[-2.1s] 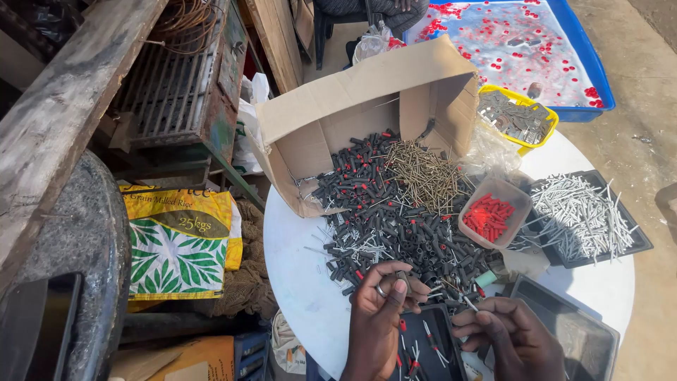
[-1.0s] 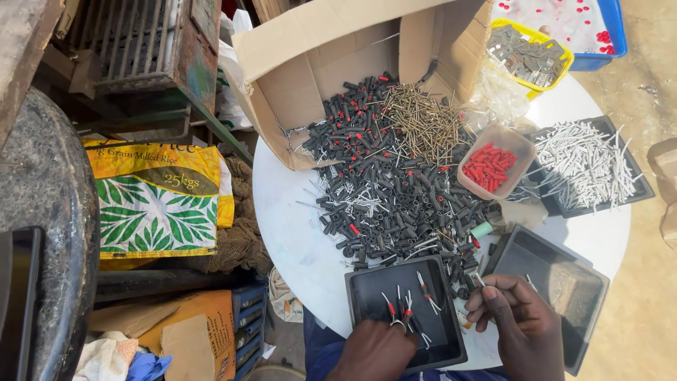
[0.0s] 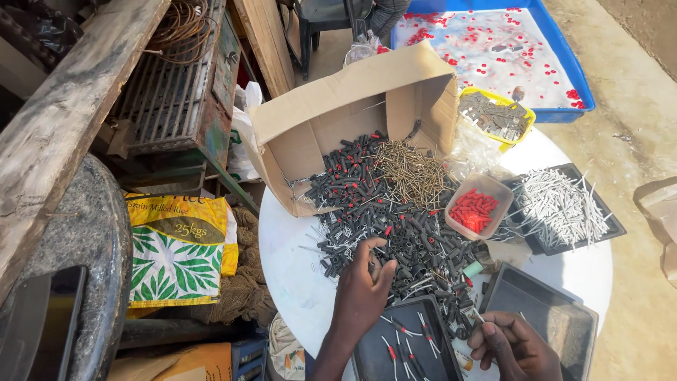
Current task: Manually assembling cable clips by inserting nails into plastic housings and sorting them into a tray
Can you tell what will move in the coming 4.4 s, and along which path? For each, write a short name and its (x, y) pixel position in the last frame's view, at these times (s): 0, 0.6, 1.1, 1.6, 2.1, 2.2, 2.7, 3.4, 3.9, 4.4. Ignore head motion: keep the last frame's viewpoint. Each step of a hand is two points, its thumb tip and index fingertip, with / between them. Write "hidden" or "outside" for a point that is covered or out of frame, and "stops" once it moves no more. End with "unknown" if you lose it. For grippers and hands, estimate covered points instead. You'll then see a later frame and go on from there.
black plastic tray: (561, 210) (561, 210) (561, 210) (561, 210) (559, 212) (562, 211) (606, 189) (457, 143) (396, 125) (388, 127)
heap of white pins: (559, 207) (559, 207) (559, 207) (559, 207) (557, 208) (561, 207) (601, 186) (398, 169) (345, 207) (345, 207)
black plastic clip housing: (379, 254) (407, 310) (408, 315) (394, 316) (373, 319) (370, 317) (356, 315) (353, 275) hidden hidden
white pin: (478, 315) (423, 324) (426, 314) (408, 327) (383, 327) (380, 326) (367, 322) (361, 281) hidden hidden
left hand: (392, 263)/(386, 246) (402, 299)/(399, 295) (409, 314)/(421, 307) (397, 310)/(406, 326) (372, 306)/(381, 328) (368, 305)/(378, 321) (354, 302)/(364, 320) (351, 266)/(359, 278) (341, 224)/(351, 235) (336, 223)/(347, 232)
right hand: (487, 323)/(477, 322) (431, 337)/(427, 336) (438, 331)/(435, 321) (537, 272)/(532, 278) (594, 228)/(591, 239) (600, 226)/(595, 243) (659, 208)/(649, 220) (445, 119)/(463, 115) (393, 153)/(399, 127) (403, 133)/(405, 118)

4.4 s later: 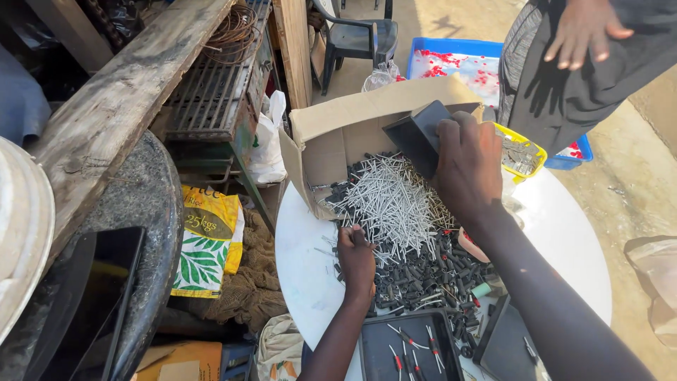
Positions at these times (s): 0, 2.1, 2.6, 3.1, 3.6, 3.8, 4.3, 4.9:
black plastic tray: (425, 140) (581, 258) stops
black plastic clip housing: hidden hidden hidden (371, 262) (388, 234) (381, 241) (405, 289) (411, 305)
white pin: hidden hidden hidden hidden (423, 229) (442, 220) (430, 320) (428, 300)
left hand: (354, 227)/(363, 237) (374, 252)/(371, 254) (373, 261)/(369, 267) (390, 257)/(386, 268) (402, 231)/(395, 221) (382, 240)/(394, 227) (398, 280)/(401, 282) (419, 300)/(416, 300)
right hand: (437, 147)/(442, 133) (651, 238)/(651, 268) (404, 240)/(401, 226) (433, 248)/(425, 232) (430, 234)/(431, 227) (456, 229)/(448, 230) (435, 312)/(434, 304) (412, 318)/(430, 310)

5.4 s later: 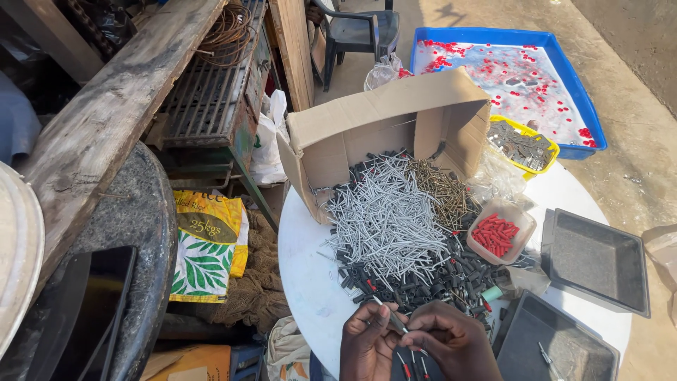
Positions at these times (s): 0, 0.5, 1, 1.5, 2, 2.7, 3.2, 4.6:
black plastic clip housing: (394, 319) (387, 310) (386, 292) (391, 293) (393, 296) (397, 303) (404, 311) hidden
white pin: (379, 302) (371, 295) (368, 277) (368, 281) (365, 285) (371, 291) (385, 295) hidden
left hand: (386, 309)/(393, 311) (380, 299)/(388, 299) (377, 283)/(383, 283) (379, 286)/(389, 284) (380, 289)/(387, 296) (386, 296)/(390, 293) (398, 301)/(396, 311) (373, 304)/(354, 306)
right hand: (404, 334)/(410, 337) (431, 244)/(433, 243) (452, 328)/(448, 324) (459, 338)/(450, 335) (459, 342)/(452, 341) (433, 329)/(425, 327) (423, 327)/(418, 338) (421, 250)/(420, 239)

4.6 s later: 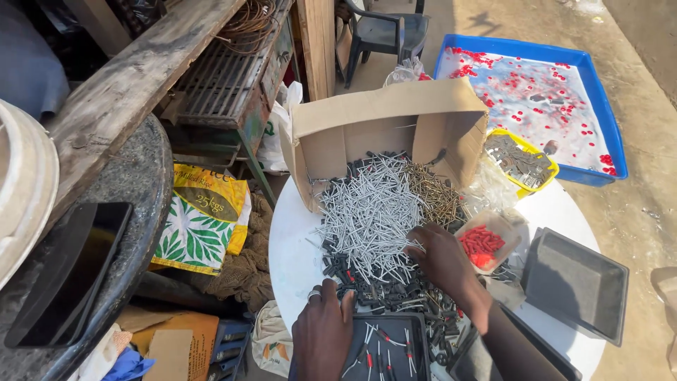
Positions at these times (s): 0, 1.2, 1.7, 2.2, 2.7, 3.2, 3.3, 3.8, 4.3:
black plastic clip housing: hidden hidden (404, 281) (403, 306) (367, 318) (360, 309) (358, 302) (374, 298) (379, 306)
white pin: hidden (463, 297) (424, 317) (412, 327) (351, 297) (343, 290) (341, 284) (350, 283) (352, 292)
white pin: hidden hidden hidden hidden hidden hidden (405, 282) (411, 325) (404, 323)
left hand: (352, 294)/(334, 293) (381, 287)/(389, 279) (401, 277)/(405, 269) (404, 305)/(403, 291) (360, 303)/(369, 309) (350, 297)/(360, 301) (351, 289)/(359, 294) (362, 288)/(373, 293) (367, 297)/(378, 297)
right hand: (405, 250)/(407, 240) (467, 318)/(449, 316) (432, 345)/(423, 342) (418, 341)/(407, 338) (411, 297)/(411, 294) (420, 281)/(415, 280) (424, 298)/(425, 293) (436, 354)/(432, 353) (420, 344)/(416, 336)

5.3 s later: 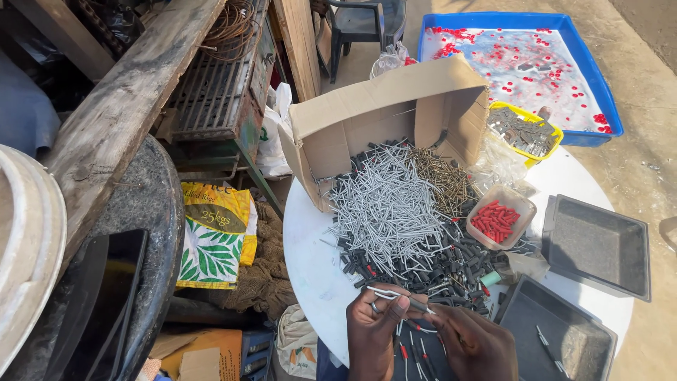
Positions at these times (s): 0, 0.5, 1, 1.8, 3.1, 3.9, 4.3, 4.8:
black plastic clip housing: (416, 304) (416, 307) (410, 306) (378, 302) (364, 294) (393, 291) (400, 295) (405, 302)
white pin: (381, 290) (382, 286) (387, 288) (356, 290) (343, 283) (367, 274) (375, 277) (386, 278)
white pin: (428, 311) (427, 314) (422, 317) (394, 313) (377, 302) (404, 302) (411, 307) (415, 315)
left hand: (408, 297)/(408, 296) (408, 297)/(402, 293) (400, 293)/(400, 296) (370, 294)/(369, 297) (355, 286)/(354, 289) (385, 279)/(382, 290) (396, 282)/(391, 295) (403, 287)/(396, 293)
right hand: (437, 318)/(428, 307) (428, 323)/(426, 301) (436, 323)/(426, 329) (437, 272)/(436, 272) (406, 281)/(409, 272) (450, 331)/(447, 344) (436, 324)/(434, 323) (433, 325)/(426, 328)

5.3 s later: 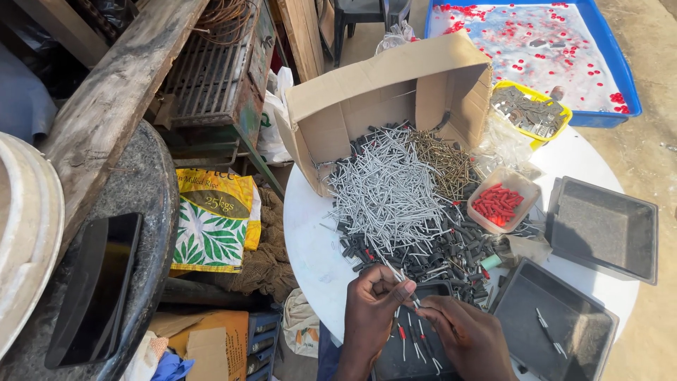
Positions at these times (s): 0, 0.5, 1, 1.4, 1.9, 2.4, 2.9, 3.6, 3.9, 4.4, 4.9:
black plastic clip housing: hidden hidden hidden hidden hidden (390, 236) (388, 230) (415, 260) (410, 259) (413, 261) (418, 265)
white pin: hidden hidden hidden hidden hidden (443, 198) (449, 248) (427, 265) (432, 268) stops
left hand: (414, 281)/(405, 288) (415, 312)/(399, 319) (381, 277)/(375, 284) (369, 269)/(375, 263) (391, 270)/(392, 270) (394, 240)/(397, 228) (398, 231)/(398, 226) (408, 249)/(410, 246) (402, 249)/(404, 248) (405, 250)/(408, 249) (412, 252)/(412, 256)
right hand: (425, 313)/(421, 308) (474, 270)/(470, 274) (414, 224)/(414, 211) (440, 211)/(434, 205) (439, 211)/(439, 212) (440, 206)/(438, 214) (447, 259)/(451, 263) (428, 275)/(430, 269) (447, 284)/(442, 269) (451, 288)/(447, 281) (451, 287)/(442, 278)

